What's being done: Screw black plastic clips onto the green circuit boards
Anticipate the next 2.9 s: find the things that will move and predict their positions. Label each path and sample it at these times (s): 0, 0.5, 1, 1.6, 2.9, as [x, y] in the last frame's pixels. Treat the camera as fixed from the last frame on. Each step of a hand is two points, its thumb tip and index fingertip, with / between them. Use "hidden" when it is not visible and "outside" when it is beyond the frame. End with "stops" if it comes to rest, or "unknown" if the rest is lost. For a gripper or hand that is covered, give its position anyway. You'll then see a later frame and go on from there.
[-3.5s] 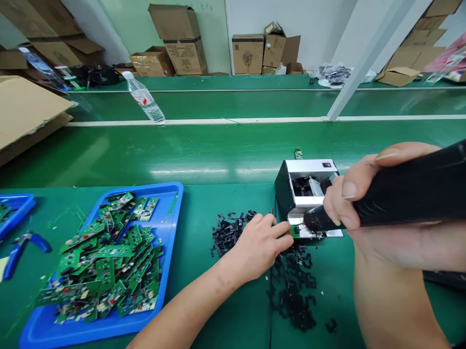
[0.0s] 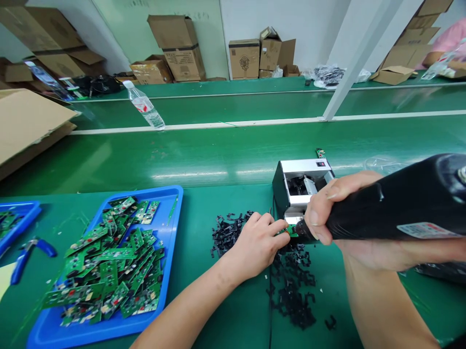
green circuit board: [288, 231] [283, 231] [257, 211] [268, 222] [281, 251]
left hand: [278, 238]/[282, 241] [284, 234]/[284, 231] [272, 213]/[264, 219] [274, 224]/[271, 224] [285, 258]/[284, 253]

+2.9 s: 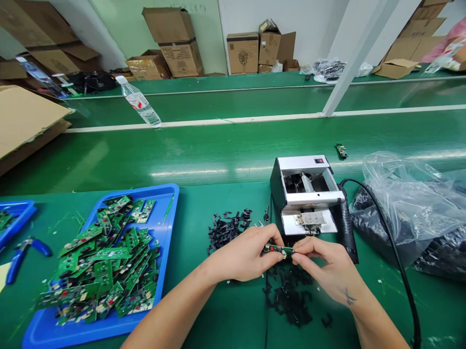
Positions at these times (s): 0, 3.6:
black electric screwdriver: [346, 229] [383, 187]
green circuit board: [278, 250] [284, 228]
left hand: [282, 257]/[281, 252] [274, 235]/[280, 239]

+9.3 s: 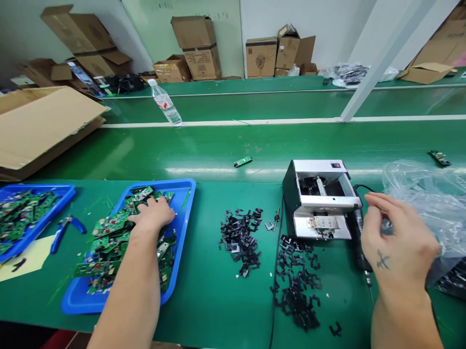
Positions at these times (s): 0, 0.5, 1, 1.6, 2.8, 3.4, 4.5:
green circuit board: [166, 201] [166, 199] [202, 204] [270, 213] [260, 200] [286, 241] [289, 238]
black plastic clip: hidden hidden hidden hidden [253, 250] [307, 249] [300, 243]
left hand: [180, 203]/[170, 196] [174, 207]/[158, 200] unknown
right hand: [364, 212]/[358, 197] [242, 271]/[233, 254] [252, 263]/[245, 262] [241, 263]/[245, 262] [256, 256]/[247, 252] [311, 247]/[307, 247] [307, 246]/[305, 245]

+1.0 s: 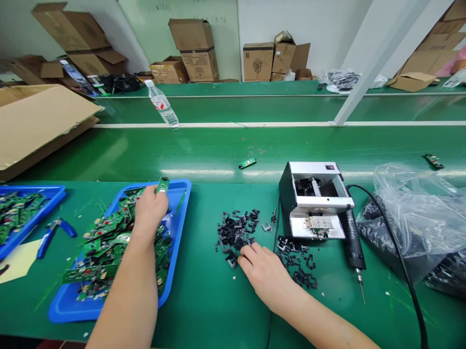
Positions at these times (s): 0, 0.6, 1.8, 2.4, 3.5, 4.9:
green circuit board: [198, 206] [267, 215] [256, 201] [282, 242] [285, 239] [293, 231]
black plastic clip: hidden hidden [250, 251] [302, 249] [296, 244] hidden
right hand: [249, 265]/[241, 264] [238, 265]/[242, 264] [253, 258]/[243, 253] [307, 247]/[303, 247] [303, 247]/[300, 245] [306, 240]/[302, 241]

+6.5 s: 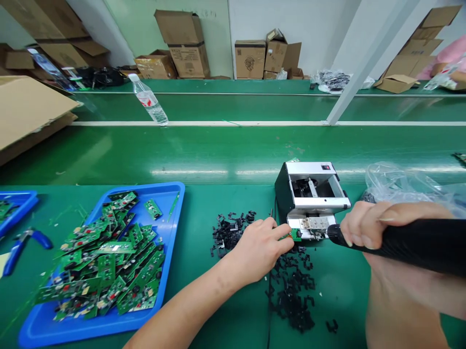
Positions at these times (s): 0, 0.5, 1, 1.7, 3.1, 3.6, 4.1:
black electric screwdriver: hidden [402, 229] [394, 208] [383, 192] [395, 226] hidden hidden

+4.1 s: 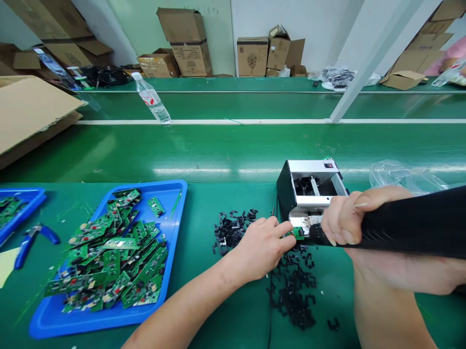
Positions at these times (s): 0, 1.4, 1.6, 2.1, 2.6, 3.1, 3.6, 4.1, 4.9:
green circuit board: [295, 233] [273, 215] [271, 213] [273, 216] [282, 244] [284, 246] [287, 244] [290, 230] [290, 230]
black plastic clip: hidden hidden hidden hidden [294, 262] [293, 252] [295, 247] hidden hidden
left hand: [286, 243]/[286, 243] [285, 220]/[275, 225] [280, 216]/[272, 220] [281, 218]/[277, 222] [281, 245]/[284, 247] [283, 248]/[284, 249] [288, 245]/[288, 247] [286, 236]/[291, 242] [278, 235]/[282, 240]

